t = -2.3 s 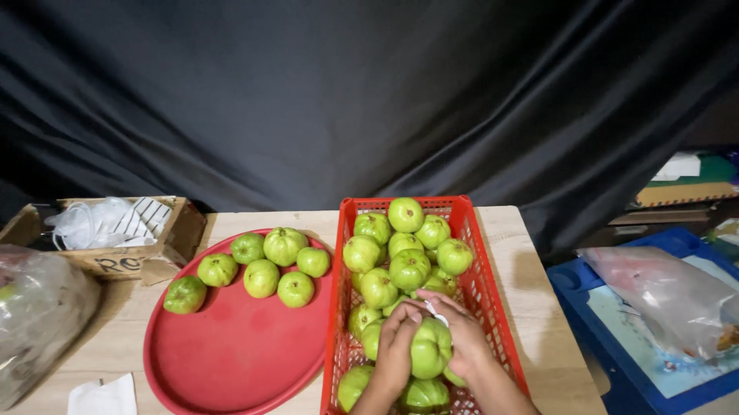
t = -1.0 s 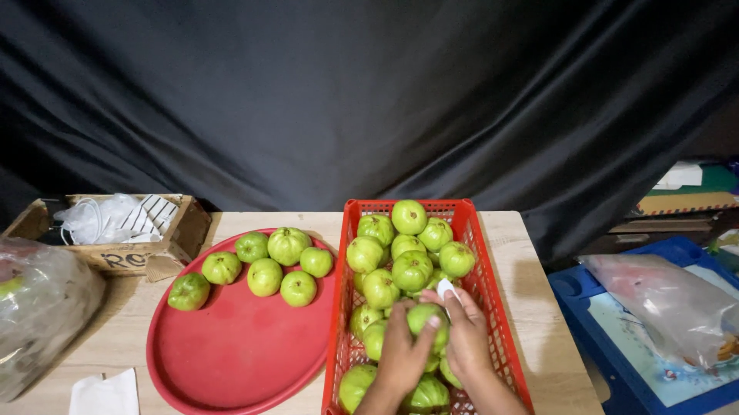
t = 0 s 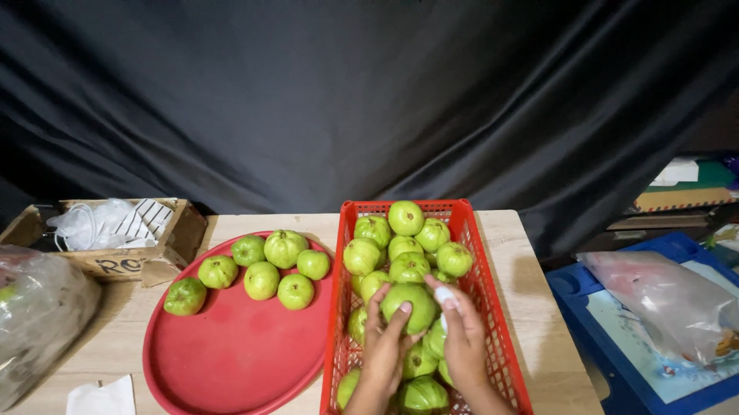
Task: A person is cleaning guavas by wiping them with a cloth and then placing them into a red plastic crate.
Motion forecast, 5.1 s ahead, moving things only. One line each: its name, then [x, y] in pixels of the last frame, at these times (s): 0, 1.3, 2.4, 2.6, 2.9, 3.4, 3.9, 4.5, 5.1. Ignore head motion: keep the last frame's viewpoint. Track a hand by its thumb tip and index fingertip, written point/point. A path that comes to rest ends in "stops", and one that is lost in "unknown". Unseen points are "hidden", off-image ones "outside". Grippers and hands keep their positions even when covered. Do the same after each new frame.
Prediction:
light green guava: [409, 308] [416, 327] [414, 324] [401, 315] [415, 327] [411, 325] [418, 352] [433, 348] [432, 358]
small white wiping cloth: [445, 300] [433, 302] [422, 330] [419, 336] [426, 343] [480, 325] [470, 325] [469, 329] [487, 327]
left hand: [407, 306]/[394, 285] [403, 312]/[411, 308] [394, 302]/[418, 299] [381, 298]/[392, 291] [406, 301]/[412, 290] [437, 341]/[410, 301] [432, 392]/[416, 328] [438, 393]/[423, 331] [401, 343]/[394, 337]
right hand: [442, 307]/[430, 282] [432, 302]/[420, 288] [435, 296]/[416, 295] [418, 310]/[405, 286] [423, 310]/[406, 295] [482, 288]/[460, 297] [467, 292]/[453, 299] [461, 296]/[449, 307] [475, 293]/[464, 304]

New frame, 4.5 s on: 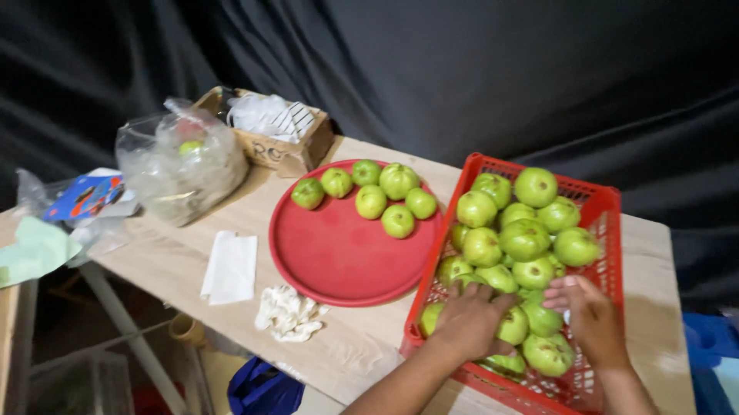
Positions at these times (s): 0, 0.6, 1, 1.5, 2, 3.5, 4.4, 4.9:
darker green guava: [307, 194] [307, 194] [307, 194] [306, 191] [308, 203] [488, 292] [470, 271] [486, 270]
small white wiping cloth: [567, 315] [589, 322] [604, 317] [486, 280] [400, 265] [494, 268] [473, 297] [483, 278]
left hand: [513, 356]/[515, 297] [497, 294]/[491, 287] [346, 207]/[336, 207] [324, 207]/[288, 183] [312, 208]/[301, 204] [476, 275]/[483, 259] [442, 267]/[467, 273] [476, 252]/[481, 246]
right hand: [571, 280]/[551, 287] [588, 284]/[568, 291] [607, 291]/[583, 295] [495, 261]/[474, 268] [386, 247]/[378, 250] [493, 250]/[482, 245] [468, 285]/[468, 260] [504, 260]/[494, 247]

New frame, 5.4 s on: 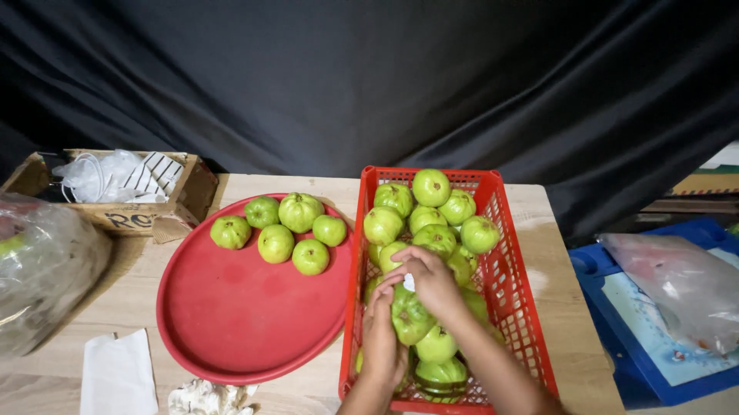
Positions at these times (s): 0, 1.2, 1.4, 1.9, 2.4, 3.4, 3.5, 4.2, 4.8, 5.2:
darker green guava: [412, 314] [405, 311] [420, 319] [417, 287] [433, 298] [441, 296] [441, 296] [436, 301] [428, 295] [436, 300]
small white wiping cloth: [409, 282] [406, 291] [427, 291] [452, 280] [429, 258] [471, 307] [461, 284] [471, 305] [442, 264] [470, 303]
left hand: [392, 290]/[403, 276] [391, 302]/[396, 283] [411, 310]/[402, 283] [430, 299]/[396, 269] [451, 320]/[418, 272] [444, 323]/[419, 272] stops
right hand: [407, 258]/[393, 262] [392, 276]/[384, 261] [411, 270]/[396, 288] [432, 268]/[423, 255] [409, 256]/[403, 259] [437, 253]/[424, 261] [441, 257]/[428, 258] [436, 255]/[418, 262] [422, 259]/[410, 263] [438, 256]/[422, 260]

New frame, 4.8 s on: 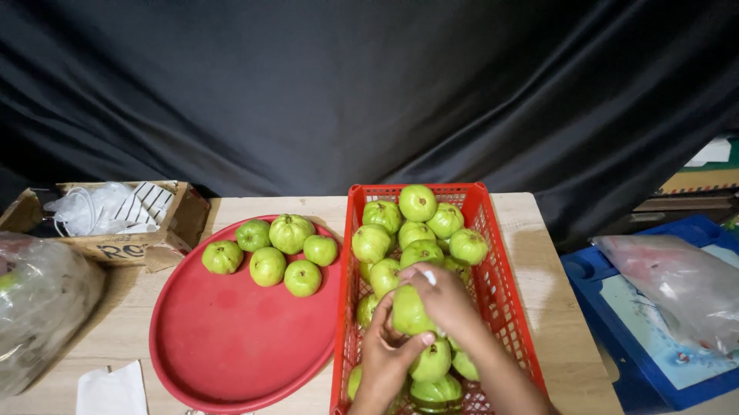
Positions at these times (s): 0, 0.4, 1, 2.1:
darker green guava: [417, 310] [426, 315] [371, 298] [411, 303]
small white wiping cloth: [430, 278] [461, 316] [423, 350] [462, 343]
left hand: [434, 337]/[399, 288] [434, 342]/[402, 289] [385, 312]/[355, 298] [423, 323]/[391, 282]
right hand: [409, 274]/[398, 278] [426, 270]/[411, 275] [428, 298]/[386, 304] [451, 299]/[434, 293]

